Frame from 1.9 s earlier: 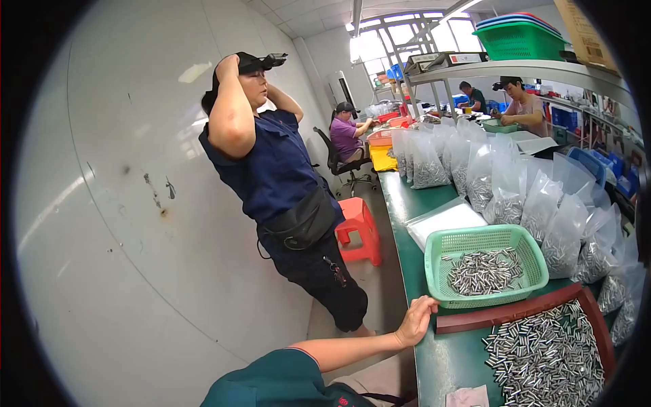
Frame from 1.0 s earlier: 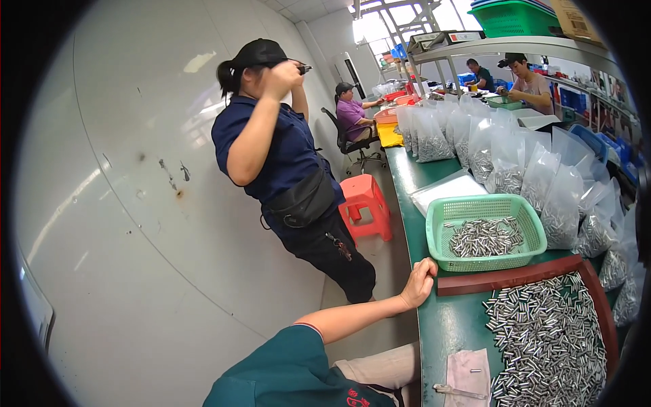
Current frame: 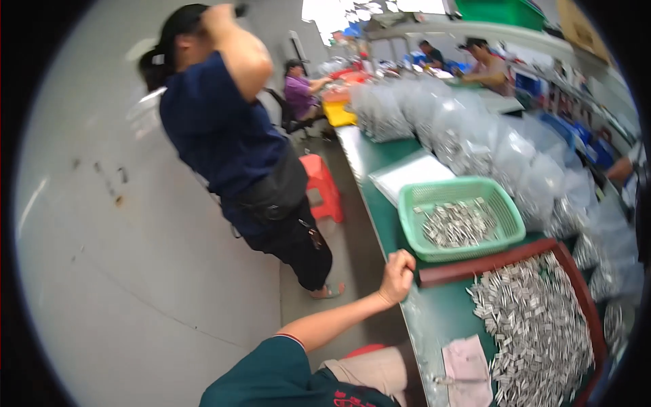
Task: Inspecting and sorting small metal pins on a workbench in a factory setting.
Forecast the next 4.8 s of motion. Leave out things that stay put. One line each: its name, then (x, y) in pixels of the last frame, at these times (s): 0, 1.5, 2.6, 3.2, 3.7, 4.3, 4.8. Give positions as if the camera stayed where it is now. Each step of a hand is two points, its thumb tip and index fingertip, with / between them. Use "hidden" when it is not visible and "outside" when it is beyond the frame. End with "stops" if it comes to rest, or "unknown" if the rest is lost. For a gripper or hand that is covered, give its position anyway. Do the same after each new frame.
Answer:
flat metal scraper blade: (458, 381) (465, 380) outside (496, 377) (495, 380) (480, 374) (479, 374)
left hand: (401, 271)/(403, 269) (402, 266)/(405, 267) (434, 364)/(441, 361) (462, 356)/(464, 350) (462, 358)/(467, 358) stops
right hand: outside (437, 398)/(448, 383) outside (528, 350)/(507, 375) (537, 368)/(505, 387) (530, 369)/(502, 388) (526, 367)/(498, 388)

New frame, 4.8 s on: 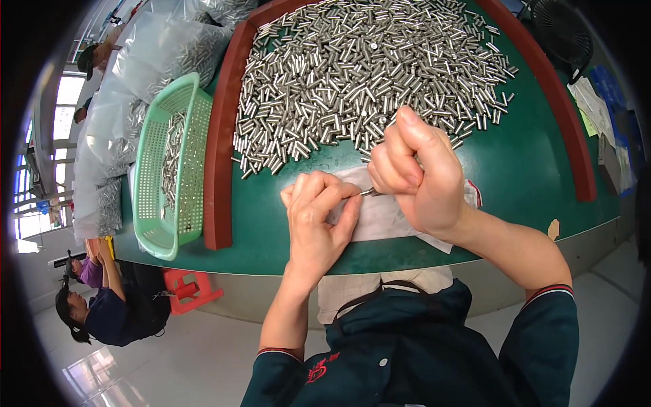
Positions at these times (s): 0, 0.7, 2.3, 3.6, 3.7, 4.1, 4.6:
left hand: (352, 200)/(352, 197) (354, 201)/(350, 199) (289, 162)/(287, 173) (314, 158)/(307, 156) (333, 172)/(329, 167) (354, 209)/(352, 195) (355, 203)/(350, 203)
right hand: (402, 108)/(419, 175) (402, 120)/(419, 184) (399, 124)/(419, 179) (388, 130)/(412, 181) (393, 126)/(414, 179) (396, 122)/(418, 177) (403, 128)/(421, 182)

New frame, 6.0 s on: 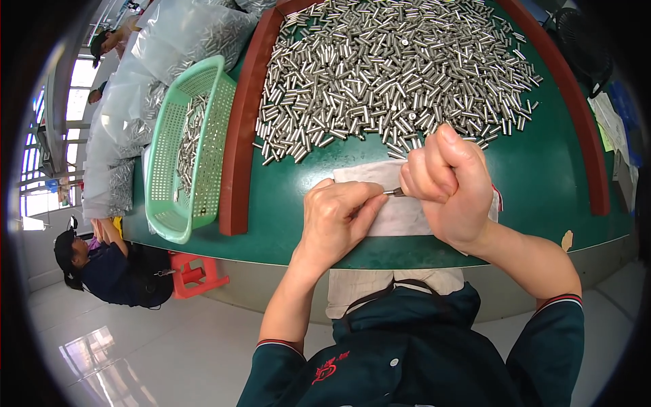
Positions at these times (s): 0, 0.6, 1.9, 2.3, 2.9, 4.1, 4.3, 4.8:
small metal pin: hidden (317, 195) (307, 186) hidden hidden hidden hidden hidden
small metal pin: (389, 192) (350, 177) (307, 168) hidden hidden hidden hidden hidden
small metal pin: hidden hidden hidden (331, 144) (386, 190) (384, 189) (348, 175) (327, 167)
left hand: (378, 199)/(374, 199) (344, 183)/(338, 185) (298, 157)/(312, 152) (325, 152)/(322, 150) (370, 195)/(370, 191) (367, 192)/(367, 191) (342, 179)/(342, 173) (315, 166)/(328, 154)

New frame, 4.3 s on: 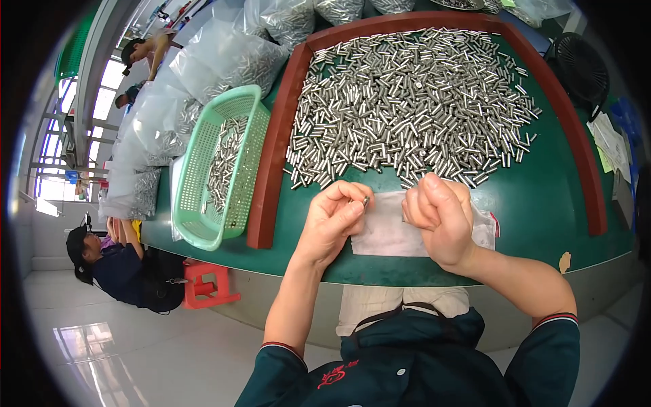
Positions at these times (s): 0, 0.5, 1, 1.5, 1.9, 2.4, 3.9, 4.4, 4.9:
small metal pin: (365, 201) (348, 194) hidden hidden hidden hidden hidden hidden hidden
small metal pin: hidden hidden hidden (389, 223) (393, 220) (394, 220) (365, 191) (354, 194) hidden
left hand: (360, 204)/(360, 199) (338, 192)/(349, 183) (363, 175)/(347, 167) (383, 236)/(386, 219) (381, 224)/(378, 222) (382, 225)/(378, 224) (358, 189)/(373, 181) (341, 179)/(361, 186) (375, 169)/(364, 170)
right hand: (425, 179)/(438, 219) (425, 175)/(439, 217) (426, 174)/(442, 217) (426, 173)/(438, 215) (429, 169)/(443, 214) (430, 171)/(442, 217) (435, 163)/(450, 206) stops

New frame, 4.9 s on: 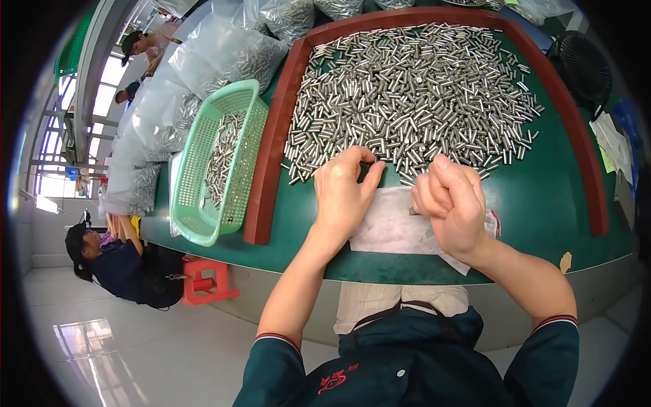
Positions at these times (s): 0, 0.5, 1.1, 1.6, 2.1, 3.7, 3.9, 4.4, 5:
left hand: (375, 166)/(364, 167) (391, 215)/(387, 212) (390, 214)/(387, 209) (390, 214)/(389, 210) (392, 215)/(390, 214) (368, 177)/(356, 182) (372, 171)/(355, 172) (389, 215)/(383, 212) (391, 214)/(386, 212)

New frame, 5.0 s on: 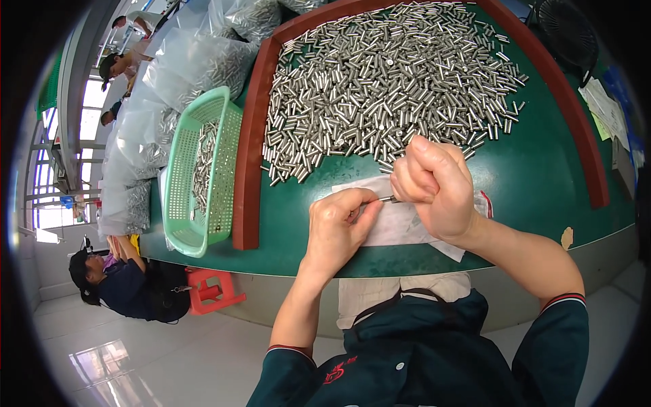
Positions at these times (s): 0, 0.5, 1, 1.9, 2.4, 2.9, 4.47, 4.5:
small metal pin: (386, 199) (383, 200) (371, 196) (339, 187) (321, 182) (317, 177) hidden hidden
left hand: (372, 205)/(366, 204) (370, 207)/(366, 205) (360, 203)/(354, 204) (363, 193)/(358, 185) (313, 184)/(316, 176) (312, 183)/(320, 168) (330, 166)/(323, 169) (326, 168)/(321, 171)

